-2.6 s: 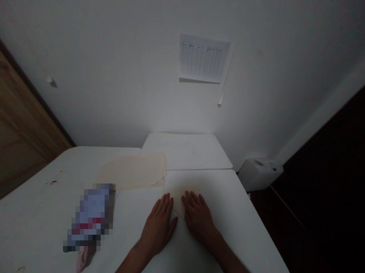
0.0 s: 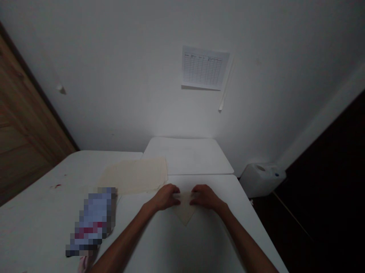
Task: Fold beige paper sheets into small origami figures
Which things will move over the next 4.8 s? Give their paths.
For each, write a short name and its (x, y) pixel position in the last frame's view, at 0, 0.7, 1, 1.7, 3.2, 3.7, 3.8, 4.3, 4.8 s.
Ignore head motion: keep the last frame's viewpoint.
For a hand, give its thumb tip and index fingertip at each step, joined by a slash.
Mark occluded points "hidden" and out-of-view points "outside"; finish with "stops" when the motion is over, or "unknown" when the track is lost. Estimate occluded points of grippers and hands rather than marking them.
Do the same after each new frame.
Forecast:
left hand: (178, 202)/(179, 194) (179, 203)/(180, 206) (184, 209)/(186, 208) (183, 210)/(187, 209) (180, 210)/(185, 204) (181, 210)/(186, 204) (182, 209)/(186, 205) (182, 212)/(191, 204) (175, 214)/(177, 202)
right hand: (192, 204)/(192, 194) (195, 202)/(192, 204) (194, 203)/(192, 204) (196, 208)/(191, 206) (203, 213)/(197, 200) (208, 209)/(203, 201) (204, 207)/(199, 201) (194, 206)/(189, 201) (194, 206)/(189, 199)

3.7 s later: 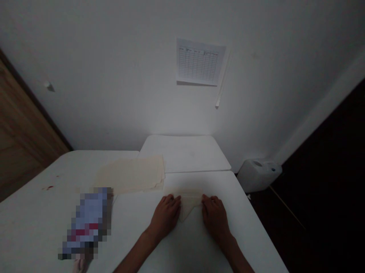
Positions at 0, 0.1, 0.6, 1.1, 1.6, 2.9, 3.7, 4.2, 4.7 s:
folded beige paper sheet: (188, 205) (189, 204) (187, 204) (182, 204) stops
left hand: (178, 207)/(183, 202) (179, 207)/(184, 202) (179, 209)/(188, 201) (172, 211)/(175, 200) (170, 214)/(172, 202) (174, 221)/(172, 202) (170, 207)/(170, 202) (172, 199)/(174, 188) (171, 200)/(171, 199)
right hand: (205, 205)/(200, 198) (201, 204)/(196, 198) (191, 203)/(187, 198) (192, 203)/(187, 196) (191, 203)/(187, 197) (196, 209)/(193, 197) (203, 203)/(200, 194) (194, 197)/(190, 184) (194, 199)/(190, 184)

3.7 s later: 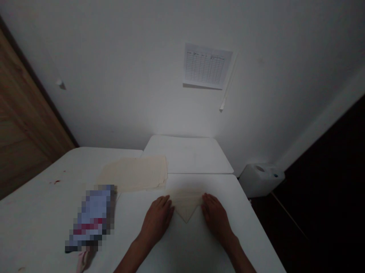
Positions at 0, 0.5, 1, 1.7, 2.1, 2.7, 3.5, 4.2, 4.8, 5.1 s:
left hand: (172, 208)/(172, 203) (174, 200)/(176, 189) (173, 200)/(173, 199) (175, 194)/(178, 192) (167, 204)/(175, 201) (166, 216)/(172, 215) (171, 222)/(182, 212) (173, 208)/(174, 207) (174, 206)/(174, 203) (172, 211)/(172, 211)
right hand: (205, 205)/(202, 195) (196, 199)/(192, 185) (196, 201)/(192, 185) (197, 194)/(197, 194) (203, 201)/(196, 200) (204, 216)/(198, 214) (192, 222)/(184, 212) (200, 207)/(197, 203) (200, 207)/(200, 197) (204, 211)/(202, 203)

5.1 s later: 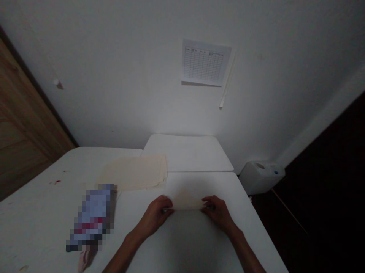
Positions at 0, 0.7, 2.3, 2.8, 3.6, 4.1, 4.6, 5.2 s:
left hand: (172, 209)/(173, 209) (169, 205)/(169, 201) (170, 204)/(169, 204) (169, 205)/(169, 199) (178, 204)/(179, 199) stops
right hand: (204, 209)/(202, 201) (202, 203)/(202, 196) (188, 215)/(182, 210) (190, 215)/(186, 206) (189, 216)/(183, 209) (201, 215)/(195, 208) (208, 213)/(204, 205) (191, 213)/(185, 209)

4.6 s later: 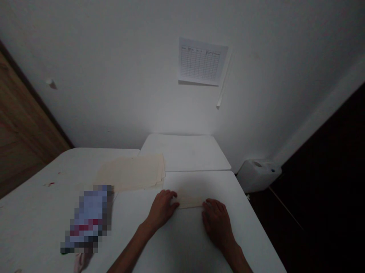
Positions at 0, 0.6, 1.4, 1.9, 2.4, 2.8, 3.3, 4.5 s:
folded beige paper sheet: (186, 200) (182, 200) (179, 201) (178, 201) (179, 201) (180, 199) (180, 201) (184, 201)
left hand: (175, 203)/(177, 198) (175, 203)/(176, 199) (174, 223)/(181, 210) (156, 226)/(160, 212) (165, 227)/(174, 210) (171, 229)/(179, 209) (172, 229)/(173, 208) (176, 224)/(175, 204)
right hand: (206, 212)/(202, 204) (188, 212)/(183, 208) (192, 216)/(183, 208) (193, 216)/(184, 208) (192, 216)/(184, 208) (184, 224)/(177, 207) (187, 219)/(187, 202) (195, 217)/(197, 200)

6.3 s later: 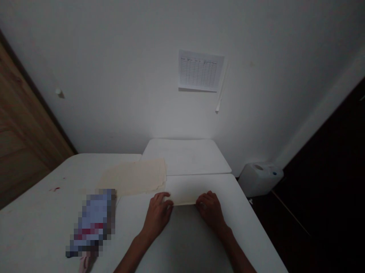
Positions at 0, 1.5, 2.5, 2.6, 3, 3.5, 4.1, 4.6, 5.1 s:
left hand: (170, 206)/(173, 205) (175, 220)/(178, 222) (175, 215)/(175, 219) (175, 215)/(174, 219) (172, 214)/(174, 218) (172, 214)/(172, 215) (169, 230)/(177, 220) (165, 233)/(171, 221) (165, 233)/(171, 220)
right hand: (198, 202)/(197, 206) (186, 203)/(184, 205) (183, 217)/(183, 218) (182, 217)/(183, 218) (182, 215)/(183, 217) (181, 218)/(177, 218) (182, 220)/(175, 217) (182, 219)/(176, 218) (179, 221)/(172, 217)

